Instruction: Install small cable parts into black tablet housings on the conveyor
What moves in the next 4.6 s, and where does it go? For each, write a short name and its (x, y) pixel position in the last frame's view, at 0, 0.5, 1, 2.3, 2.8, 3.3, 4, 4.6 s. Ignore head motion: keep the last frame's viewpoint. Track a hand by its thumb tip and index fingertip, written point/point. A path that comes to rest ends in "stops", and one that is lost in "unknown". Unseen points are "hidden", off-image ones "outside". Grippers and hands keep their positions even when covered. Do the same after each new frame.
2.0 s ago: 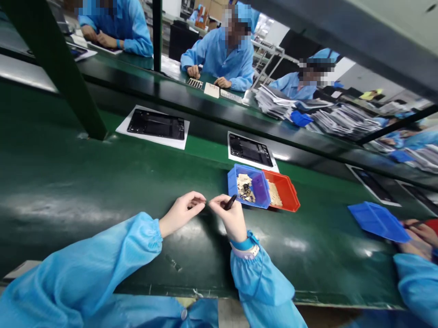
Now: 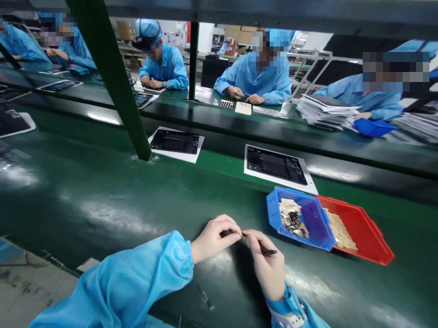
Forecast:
black tweezers: (266, 251) (398, 258) (272, 257) hidden (352, 320) (299, 265) (289, 261) (275, 262)
small black flex cable part: (243, 236) (243, 244) (241, 242) hidden hidden hidden (239, 242) (239, 256)
left hand: (242, 235)/(244, 237) (238, 241)/(238, 242) (236, 238)/(235, 237) (288, 231)/(291, 236) (350, 214)/(353, 216) (297, 290)/(291, 291) (233, 240)/(227, 248) (234, 253)/(228, 260)
right hand: (251, 237)/(244, 235) (366, 239)/(365, 241) (262, 244)/(255, 238) unknown

